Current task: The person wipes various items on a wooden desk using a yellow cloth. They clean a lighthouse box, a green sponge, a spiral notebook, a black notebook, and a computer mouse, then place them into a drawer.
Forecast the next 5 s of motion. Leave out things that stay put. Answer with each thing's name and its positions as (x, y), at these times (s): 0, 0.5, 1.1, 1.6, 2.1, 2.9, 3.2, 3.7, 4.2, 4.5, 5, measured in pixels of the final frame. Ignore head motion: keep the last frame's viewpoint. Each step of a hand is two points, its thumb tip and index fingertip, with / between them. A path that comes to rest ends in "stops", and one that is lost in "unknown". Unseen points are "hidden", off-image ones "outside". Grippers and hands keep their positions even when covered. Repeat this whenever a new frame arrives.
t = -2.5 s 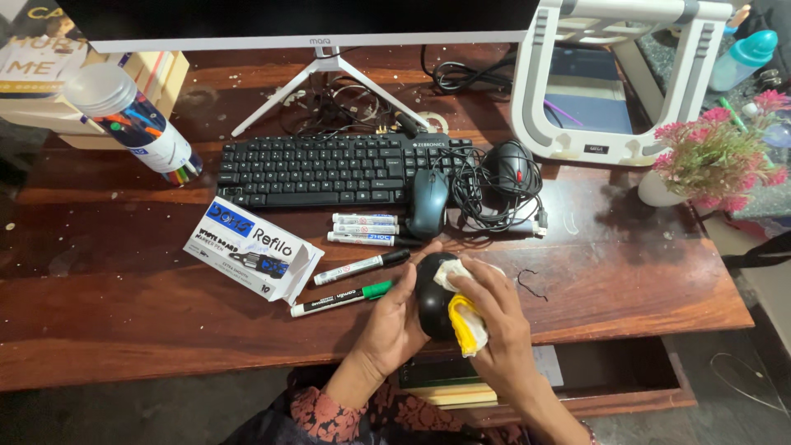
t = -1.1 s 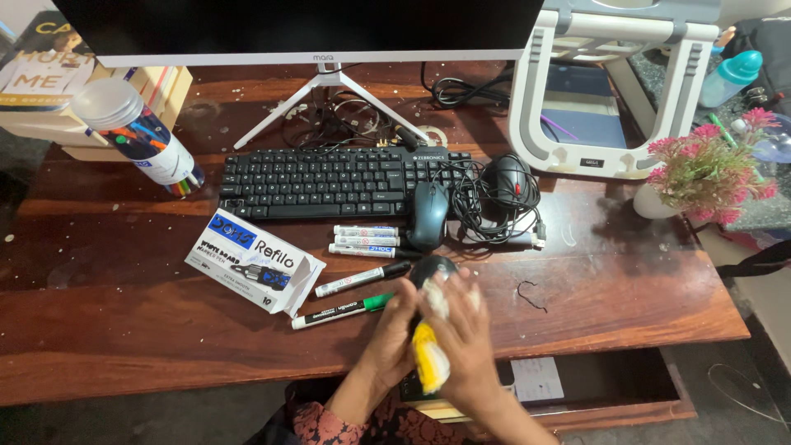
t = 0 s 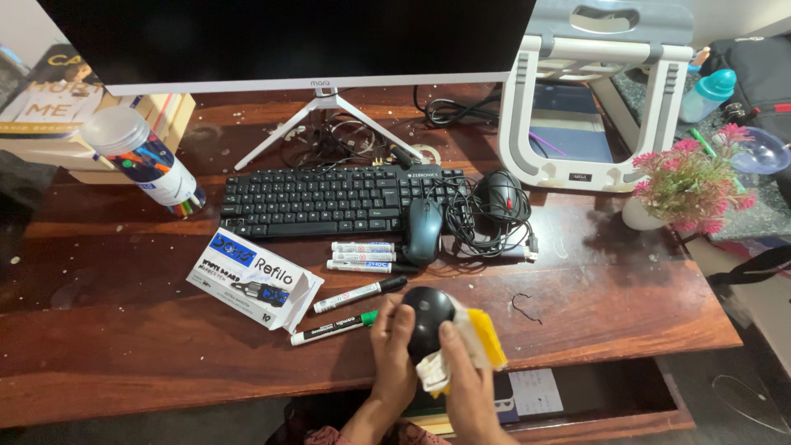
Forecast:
black wireless mouse: (426, 321) hidden hidden (431, 328) (466, 323) (594, 392) (576, 392) (542, 399) (544, 391) stops
yellow and white cloth: (472, 345) (425, 340) (404, 338) (472, 315) (522, 344) (638, 381) (621, 385) (572, 398) (599, 320) (598, 297) (605, 297)
left hand: (407, 310)/(418, 311) (410, 300)/(423, 290) (387, 297)/(421, 283) (422, 314)/(425, 291) (436, 322)/(442, 294) (452, 325)/(456, 324) (452, 325)/(455, 324) (453, 326)/(457, 326) (462, 334)/(464, 331) (482, 326)/(483, 319) (526, 312)/(518, 296)
right hand: (451, 333)/(438, 317) (422, 327)/(424, 288) (410, 335)/(406, 293) (458, 300)/(440, 283) (482, 347)/(486, 308) (611, 385)/(613, 377) (597, 391)/(594, 378) (590, 403)/(568, 374) (585, 319)/(586, 286) (587, 283)/(597, 268) (593, 283)/(600, 272)

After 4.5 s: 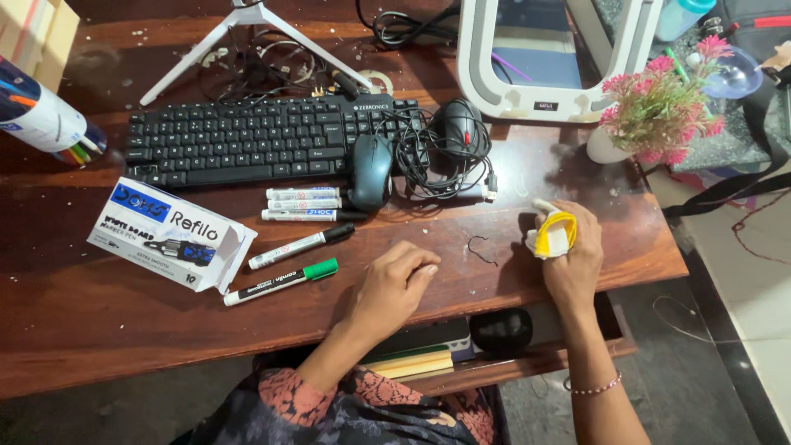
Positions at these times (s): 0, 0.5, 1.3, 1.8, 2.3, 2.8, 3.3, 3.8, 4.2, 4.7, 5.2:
yellow and white cloth: (552, 234) (559, 234) (553, 235) (548, 235) (546, 236) (556, 236) (552, 240) (490, 261) (502, 256) (494, 264) (573, 320)
left hand: (432, 268)/(433, 260) (480, 252)/(473, 236) (477, 250)/(487, 236) (477, 246)/(474, 238) (470, 242)/(472, 236) (471, 262)/(470, 243) (468, 234)/(459, 233) (464, 247)/(472, 223) (468, 242)/(473, 236) (469, 243)/(473, 246) (471, 244)/(474, 246)
right hand: (543, 220)/(554, 204) (549, 220)/(557, 208) (541, 220)/(548, 210) (537, 221)/(545, 210) (536, 220)/(544, 210) (544, 217)/(546, 209) (537, 222)/(538, 214) (474, 251)/(477, 230) (489, 239)/(491, 230) (481, 253)/(482, 238) (575, 318)/(572, 297)

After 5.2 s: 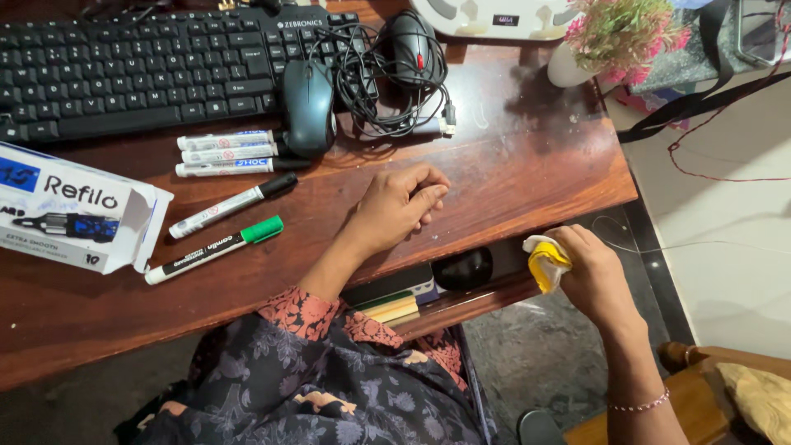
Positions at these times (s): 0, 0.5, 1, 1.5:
yellow and white cloth: (546, 262) (559, 261) (514, 140) (504, 142)
left hand: (442, 190)/(445, 191) (440, 191)/(442, 193) (442, 183)/(440, 181) (367, 145)/(351, 96)
right hand: (548, 259)/(546, 239) (581, 264)/(562, 234) (503, 120)/(499, 115) (518, 118)/(507, 111)

